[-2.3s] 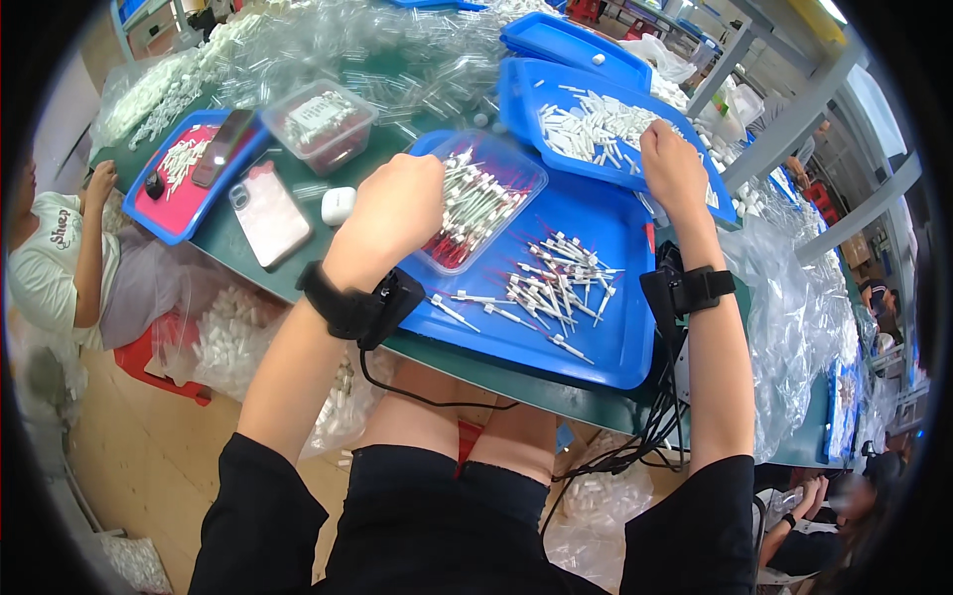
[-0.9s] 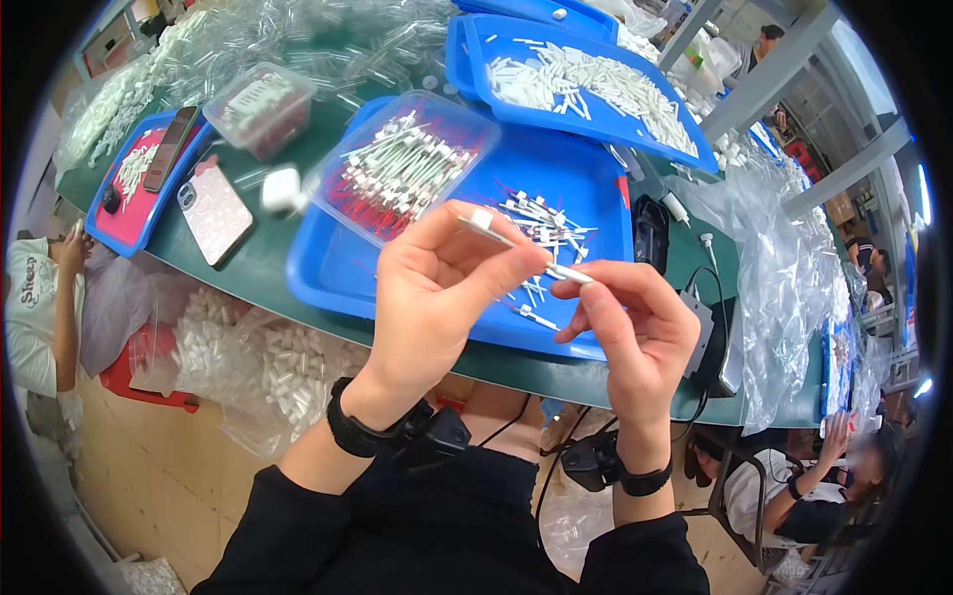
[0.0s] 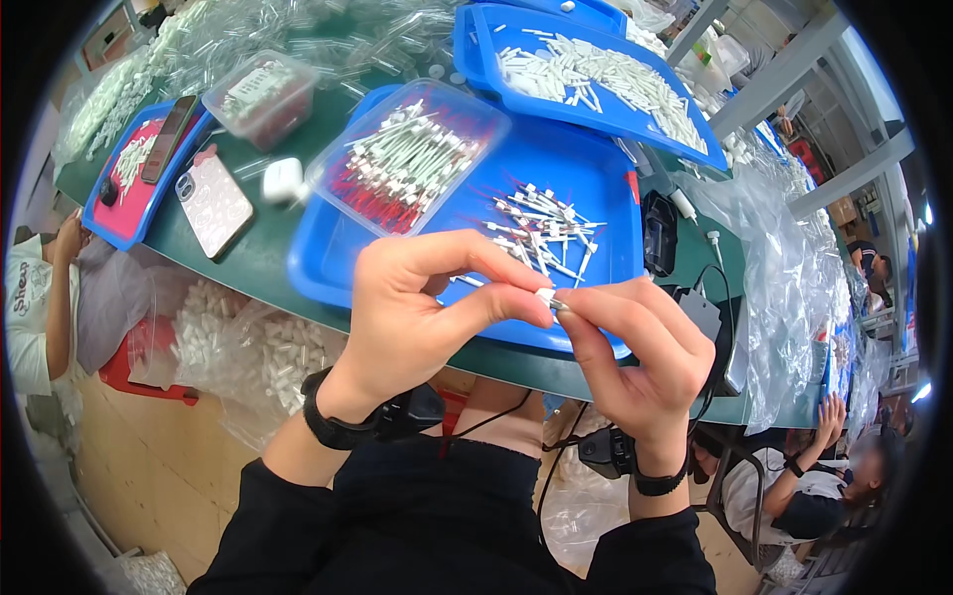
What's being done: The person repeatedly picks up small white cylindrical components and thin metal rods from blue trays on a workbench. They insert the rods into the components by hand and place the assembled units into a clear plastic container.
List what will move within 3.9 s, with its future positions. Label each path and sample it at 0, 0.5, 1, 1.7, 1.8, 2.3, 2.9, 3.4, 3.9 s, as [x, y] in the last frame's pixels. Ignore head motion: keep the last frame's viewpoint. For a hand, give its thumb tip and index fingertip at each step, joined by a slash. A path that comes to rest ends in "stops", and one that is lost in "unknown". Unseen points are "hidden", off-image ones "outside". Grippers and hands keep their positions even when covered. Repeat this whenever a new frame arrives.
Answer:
thin rod with white connector and red wire: hidden hidden hidden [456, 108] [474, 123] [569, 225] [568, 276] [552, 300] hidden
small white tube: hidden hidden hidden [571, 136] [576, 145] [609, 230] [588, 278] [569, 299] hidden
left hand: [530, 298]/[529, 280] [478, 271]/[475, 189] [398, 180]/[389, 173] [413, 127]/[424, 116] [421, 132]/[439, 120] [505, 217]/[540, 210] [530, 266]/[555, 259] [503, 285]/[536, 277] [413, 181]/[404, 171]
right hand: [565, 310]/[576, 298] [521, 256]/[526, 201] [592, 100]/[600, 103] [584, 145]/[575, 130] [580, 159]/[571, 144] [611, 239]/[601, 219] [598, 283]/[603, 278] [553, 303]/[572, 261] [617, 82]/[632, 86]

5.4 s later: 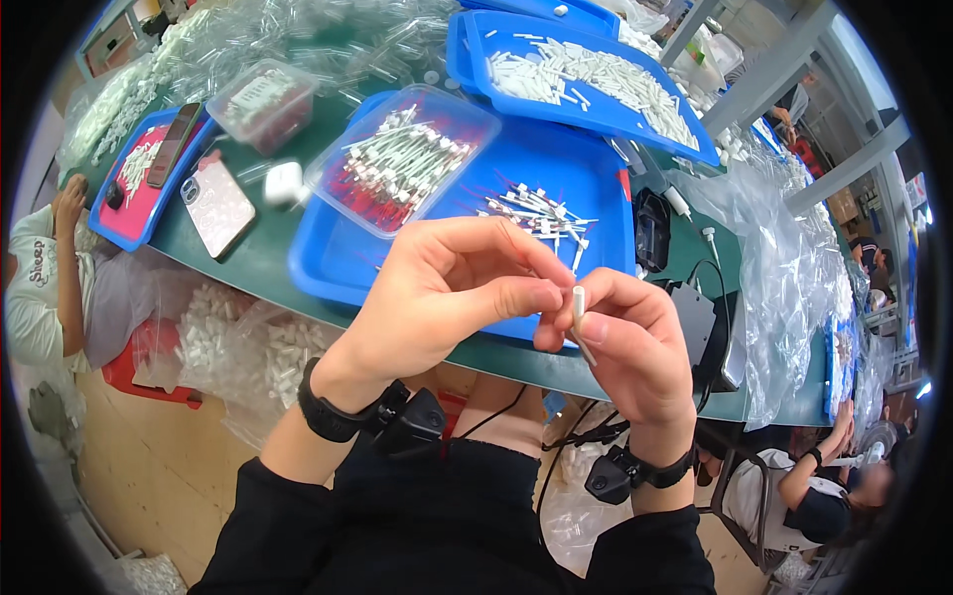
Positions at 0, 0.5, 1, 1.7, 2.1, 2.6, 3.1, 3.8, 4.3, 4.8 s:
thin rod with white connector and red wire: [581, 342] [541, 288] [544, 304] [521, 307] [504, 291] hidden hidden hidden hidden hidden
small white tube: [578, 302] [603, 326] [584, 326] [541, 311] [522, 296] hidden hidden hidden hidden hidden
thin rod with white connector and red wire: hidden hidden hidden hidden hidden hidden hidden [566, 271] [555, 309] [537, 323]
small white tube: hidden hidden hidden hidden hidden hidden [620, 69] [623, 280] [577, 309] [553, 321]
left hand: [553, 299]/[554, 273] [513, 270]/[508, 246] [527, 295]/[523, 274] [514, 315]/[514, 293] [496, 315]/[502, 276] [412, 184]/[406, 170] [360, 152]/[368, 135] [486, 270]/[513, 252] [530, 314]/[538, 292] [505, 316]/[515, 306]
right hand: [590, 322]/[563, 313] [606, 340]/[599, 311] [581, 336]/[585, 322] [536, 311]/[553, 302] [506, 308]/[507, 242] [604, 97]/[615, 88] [601, 79]/[603, 69] [617, 293]/[607, 273] [578, 315]/[592, 302] [547, 324]/[548, 288]

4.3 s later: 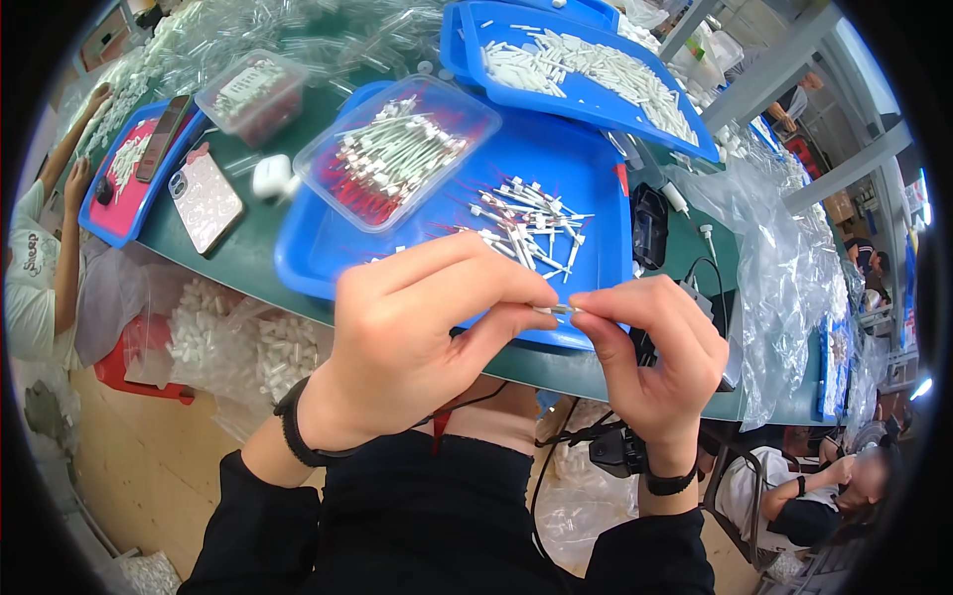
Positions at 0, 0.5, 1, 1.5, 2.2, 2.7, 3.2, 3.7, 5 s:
thin rod with white connector and red wire: [551, 309] [531, 323] hidden hidden hidden hidden hidden hidden hidden
small white tube: [573, 309] [548, 321] hidden hidden hidden hidden hidden hidden hidden
thin rod with white connector and red wire: hidden hidden hidden hidden [418, 104] [431, 161] [403, 228] [489, 284] [494, 300]
small white tube: hidden hidden hidden hidden hidden hidden [592, 153] [608, 311] [511, 304]
left hand: [524, 313]/[533, 292] [498, 315]/[508, 306] [398, 170]/[393, 149] [392, 174]/[391, 165] [415, 112]/[419, 99] [415, 170]/[425, 128] [406, 243]/[391, 217] [488, 290]/[461, 266] [469, 312]/[477, 284]
right hand: [575, 315]/[590, 302] [541, 324]/[543, 286] [595, 83]/[608, 77] [589, 102]/[599, 106] [548, 93]/[557, 89] [572, 93]/[575, 88] [604, 152]/[593, 134] [600, 321]/[593, 293] [509, 314]/[487, 248]

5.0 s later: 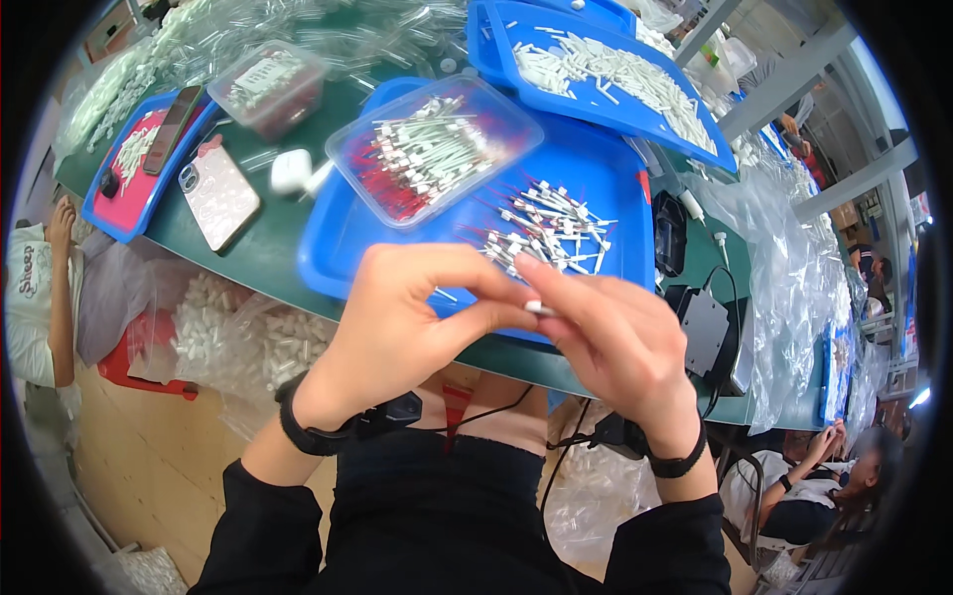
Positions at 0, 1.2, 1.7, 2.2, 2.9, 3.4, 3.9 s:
thin rod with white connector and red wire: hidden hidden hidden [620, 268] [590, 311] [582, 317] [526, 264]
small white tube: hidden [627, 56] [630, 155] [671, 280] [624, 322] [598, 320] [535, 268]
left hand: [506, 317]/[516, 290] [420, 168]/[414, 161] [404, 129]/[402, 119] [547, 258]/[574, 249] [547, 300]/[562, 292] [527, 304]/[551, 295] [515, 279]/[528, 252]
right hand: [545, 320]/[533, 257] [607, 47]/[611, 39] [637, 170]/[633, 148] [669, 289]/[661, 262] [610, 323]/[619, 305] [595, 319]/[610, 309] [550, 285]/[549, 267]

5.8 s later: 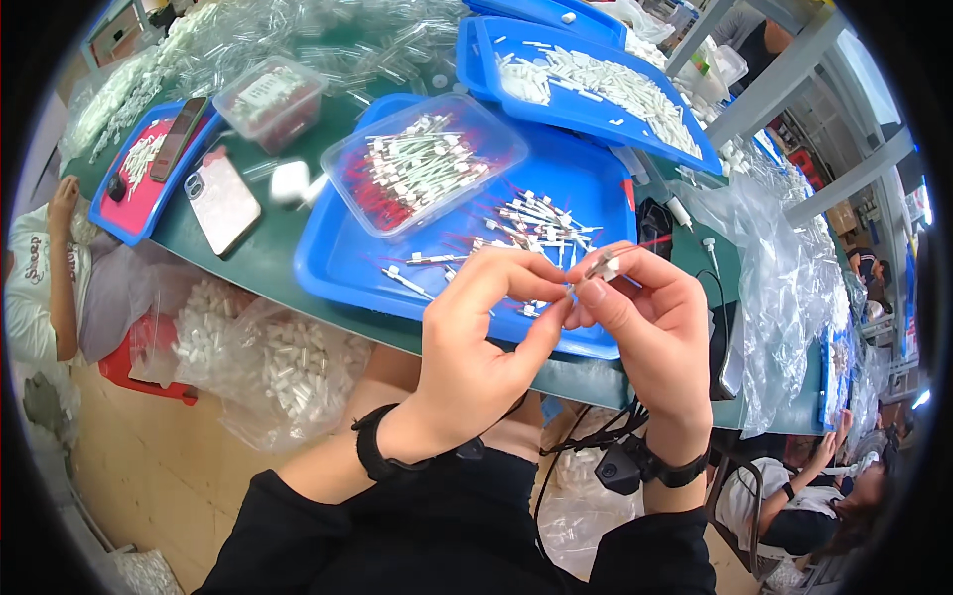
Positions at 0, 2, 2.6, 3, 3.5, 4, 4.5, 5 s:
thin rod with white connector and red wire: [606, 266] [526, 320] [504, 312] [508, 296] hidden hidden hidden hidden
small white tube: [573, 295] [552, 330] [528, 318] [525, 301] hidden hidden hidden hidden
thin rod with white connector and red wire: hidden hidden hidden hidden hidden hidden [413, 111] [474, 257]
small white tube: hidden hidden hidden hidden hidden hidden [618, 93] [570, 306]
left hand: [548, 308]/[550, 286] [496, 319]/[511, 307] [477, 313]/[492, 301] [483, 298]/[498, 285] [436, 150]/[437, 136] [430, 158]/[434, 142] [439, 148]/[438, 126] [533, 291]/[507, 267]
right hand: [586, 289]/[580, 275] [549, 328]/[559, 316] [528, 320]/[535, 310] [522, 307]/[524, 266] [595, 112]/[607, 108] [595, 119]/[605, 117] [608, 105]/[600, 93] [573, 328]/[566, 301]

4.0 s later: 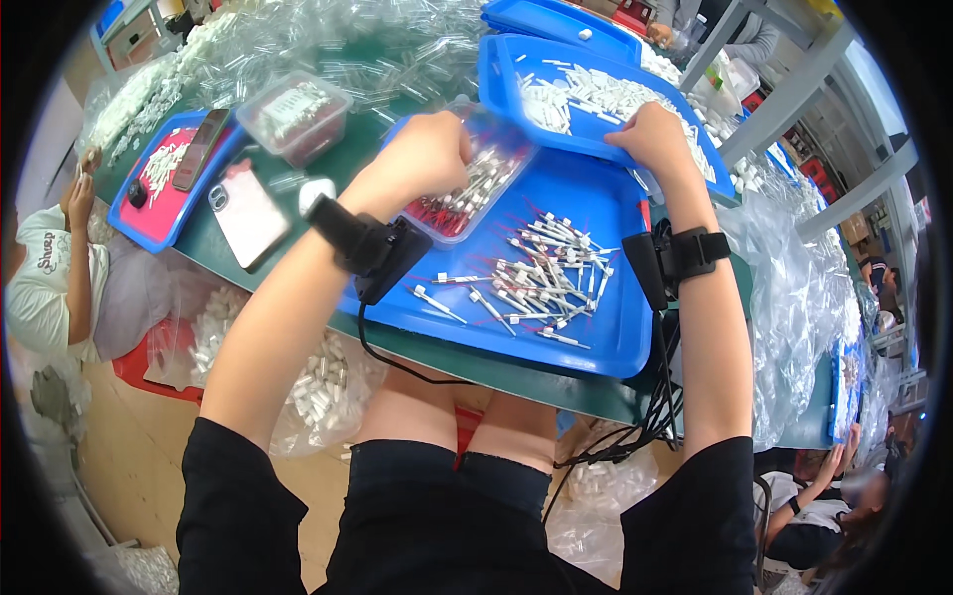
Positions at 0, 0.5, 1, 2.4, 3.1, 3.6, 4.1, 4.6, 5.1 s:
thin rod with white connector and red wire: hidden [447, 140] [504, 284] [542, 343] hidden hidden hidden hidden hidden
small white tube: hidden [639, 120] [590, 329] [557, 346] hidden hidden hidden hidden hidden
thin rod with white connector and red wire: hidden hidden hidden hidden hidden [486, 124] [444, 141] [522, 277] [544, 302]
small white tube: hidden hidden hidden hidden hidden hidden hidden [608, 310] [588, 314]
left hand: [456, 178]/[460, 161] [473, 178]/[471, 155] [558, 316]/[535, 293] [521, 344]/[535, 331] [478, 167]/[470, 150] [484, 137]/[474, 139] [449, 148]/[444, 133] [495, 266]/[487, 253] [555, 329]/[540, 283]
right hand: [615, 139]/[624, 137] [629, 133]/[621, 119] [593, 350]/[588, 325] [560, 348]/[569, 333] [625, 121]/[634, 118] [575, 113]/[585, 110] [586, 105]/[597, 104] [594, 323]/[593, 291] [593, 323]/[590, 303]

